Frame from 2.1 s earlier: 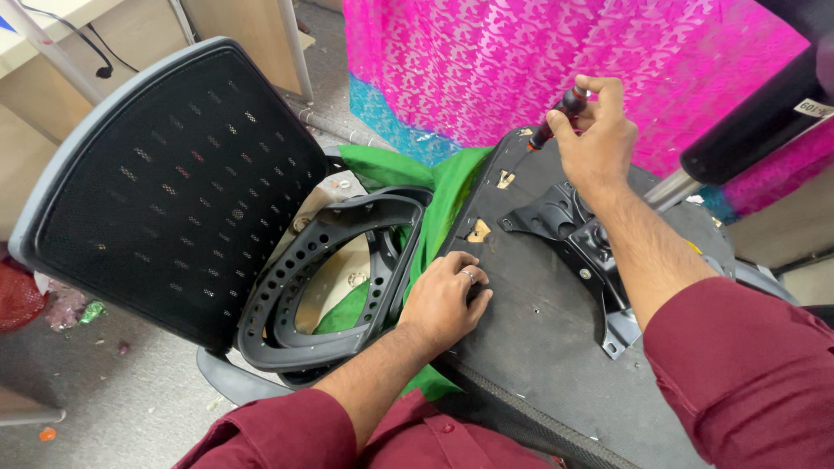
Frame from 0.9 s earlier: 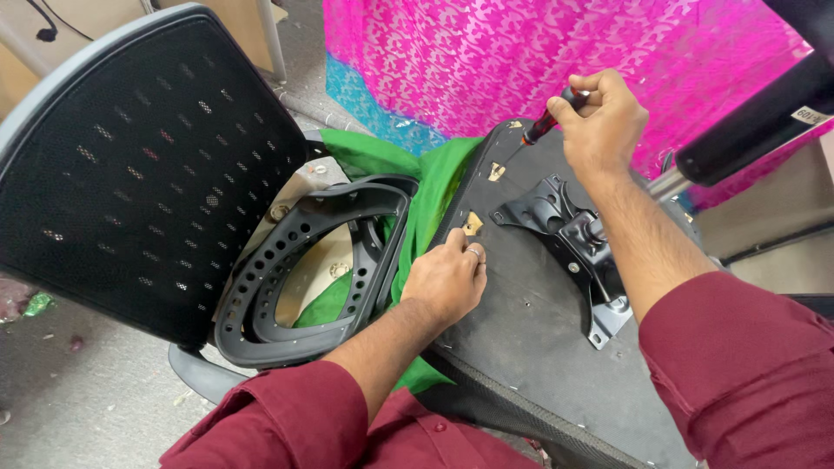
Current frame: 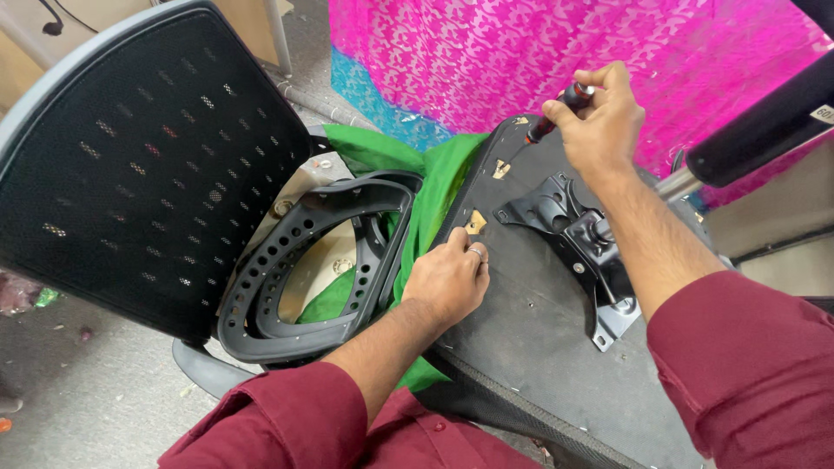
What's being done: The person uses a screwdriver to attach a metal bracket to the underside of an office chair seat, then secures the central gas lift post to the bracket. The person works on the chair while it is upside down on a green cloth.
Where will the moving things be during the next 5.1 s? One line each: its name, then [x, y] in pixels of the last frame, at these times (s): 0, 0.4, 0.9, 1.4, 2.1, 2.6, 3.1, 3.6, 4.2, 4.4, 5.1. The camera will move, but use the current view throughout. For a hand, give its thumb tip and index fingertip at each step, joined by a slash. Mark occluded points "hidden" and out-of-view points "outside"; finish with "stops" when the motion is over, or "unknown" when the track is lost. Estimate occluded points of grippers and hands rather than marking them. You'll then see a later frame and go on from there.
right hand: [548, 101]/[579, 79] [553, 93]/[587, 82] [553, 95]/[581, 72] [556, 94]/[582, 67] [558, 96]/[580, 75] [564, 91]/[581, 78] [560, 93]/[575, 80] [560, 97]/[573, 78] [554, 97]/[573, 84] [552, 98]/[570, 81] [561, 97]/[577, 85]

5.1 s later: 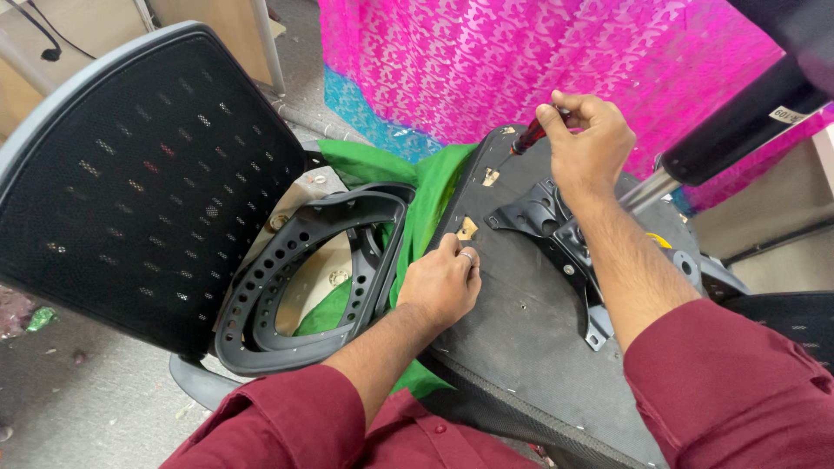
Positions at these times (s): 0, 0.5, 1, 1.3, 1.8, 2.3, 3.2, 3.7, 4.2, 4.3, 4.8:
right hand: [545, 108]/[560, 97] [552, 104]/[565, 84] [545, 103]/[560, 88] [551, 100]/[562, 78] [542, 108]/[562, 86] [543, 108]/[561, 96] [551, 102]/[567, 78] [557, 108]/[576, 90] [548, 103]/[567, 100] [552, 104]/[570, 98] [557, 105]/[577, 92]

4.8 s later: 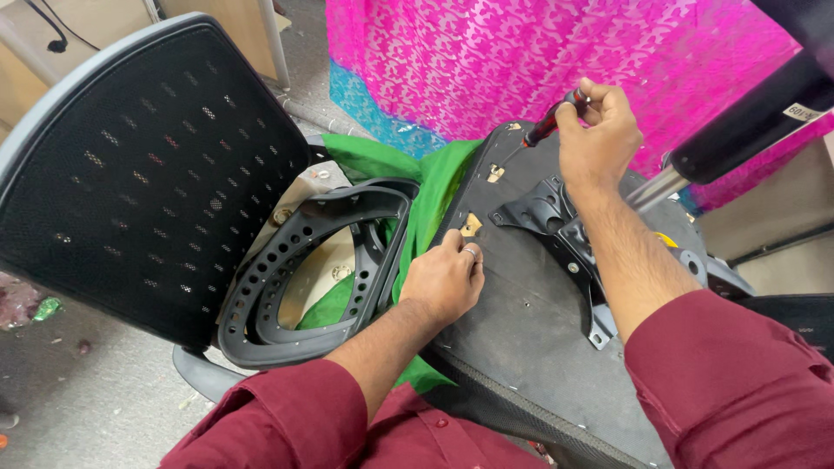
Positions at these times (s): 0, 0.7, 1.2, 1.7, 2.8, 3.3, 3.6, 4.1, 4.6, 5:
red and black screwdriver: [540, 130] [528, 129] [527, 127] [531, 129] [521, 131] [523, 135] [523, 135] [522, 135] [524, 137] [539, 137]
left hand: [478, 262]/[473, 261] [496, 210]/[487, 163] [534, 144]/[522, 123] [536, 148]/[527, 119] [533, 150]/[525, 120] [531, 157]/[518, 138] [527, 150]/[518, 137] [528, 161]/[514, 133] [534, 151]/[528, 121] [496, 170]/[487, 138]
right hand: [562, 99]/[583, 86] [544, 106]/[560, 83] [540, 117]/[555, 98] [535, 118]/[555, 100] [528, 127]/[546, 93] [527, 126]/[546, 103] [526, 129]/[543, 103] [526, 136]/[542, 109] [533, 131]/[542, 94] [553, 123]/[574, 96]

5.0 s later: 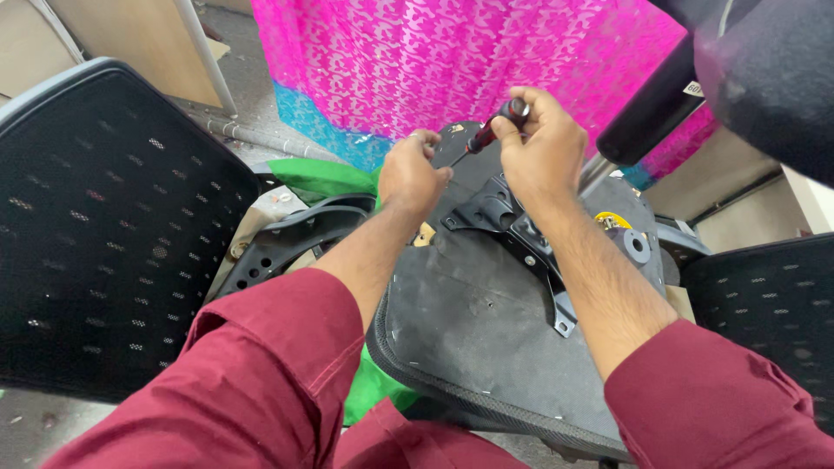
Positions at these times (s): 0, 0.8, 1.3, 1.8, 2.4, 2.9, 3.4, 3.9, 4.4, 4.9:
red and black screwdriver: [483, 137] [522, 228] [522, 227] [520, 226] [519, 229] [520, 228] [513, 214] [494, 120] [484, 119] [487, 120]
left hand: [450, 173]/[436, 142] [452, 178]/[454, 163] [455, 175]/[447, 163] [456, 175]/[453, 172] [456, 183]/[445, 175] [456, 184]/[447, 175] [459, 205]/[452, 174] [445, 242]/[421, 206] [439, 242]/[435, 214] [438, 242]/[435, 218]
right hand: [495, 122]/[511, 93] [539, 214]/[560, 190] [539, 215]/[563, 191] [529, 212]/[554, 186] [530, 213]/[555, 189] [529, 211]/[556, 188] [516, 192]/[550, 159] [504, 96]/[539, 71] [492, 99]/[524, 75] [493, 101]/[524, 78]

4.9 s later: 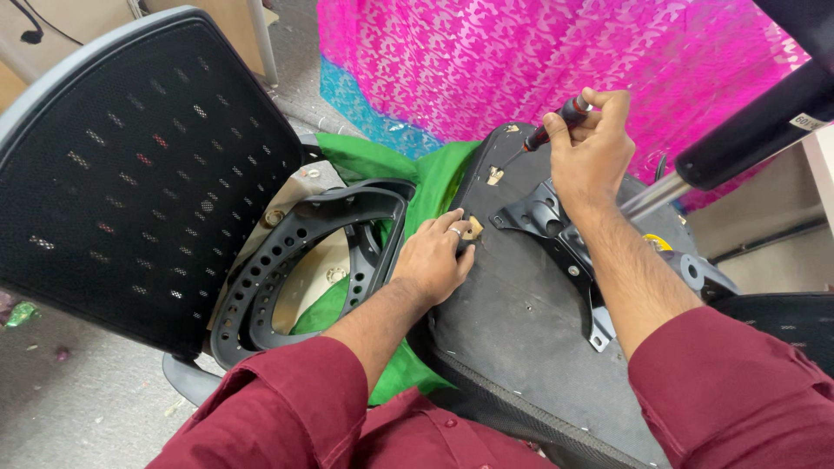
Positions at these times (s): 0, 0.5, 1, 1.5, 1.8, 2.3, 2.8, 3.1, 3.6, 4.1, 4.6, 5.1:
right hand: [550, 117]/[587, 98] [555, 110]/[578, 80] [563, 105]/[584, 93] [562, 105]/[580, 91] [559, 99]/[577, 90] [563, 101]/[576, 84] [552, 101]/[573, 91] [560, 104]/[578, 85] [561, 103]/[578, 86] [563, 105]/[581, 92] stops

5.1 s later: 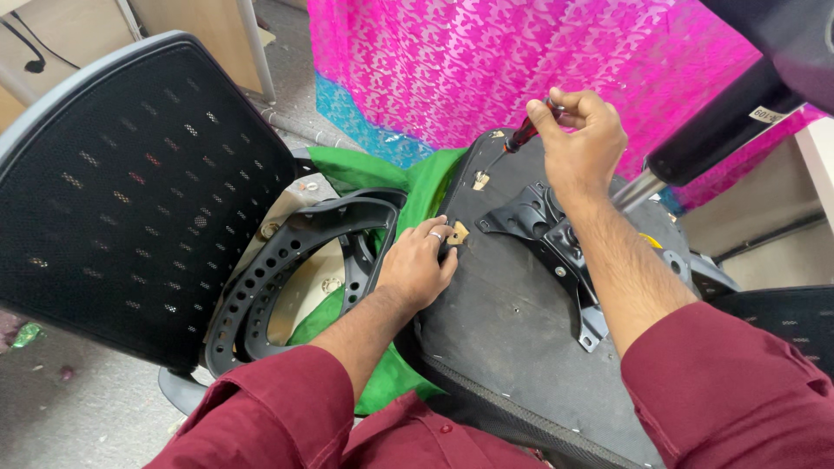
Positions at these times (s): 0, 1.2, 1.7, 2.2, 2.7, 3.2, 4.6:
red and black screwdriver: [521, 134] [524, 134] [522, 131] [523, 133] [524, 133] [537, 148] [565, 243]
left hand: [452, 252]/[449, 232] [452, 252]/[449, 233] [452, 252]/[449, 233] [452, 252]/[449, 233] [453, 253]/[450, 234] [452, 253]/[449, 233] [477, 180]/[466, 169]
right hand: [539, 108]/[557, 101] [544, 109]/[559, 92] [538, 103]/[552, 88] [540, 105]/[553, 94] [540, 110]/[557, 92] [562, 119]/[583, 95] [579, 245]/[602, 222]

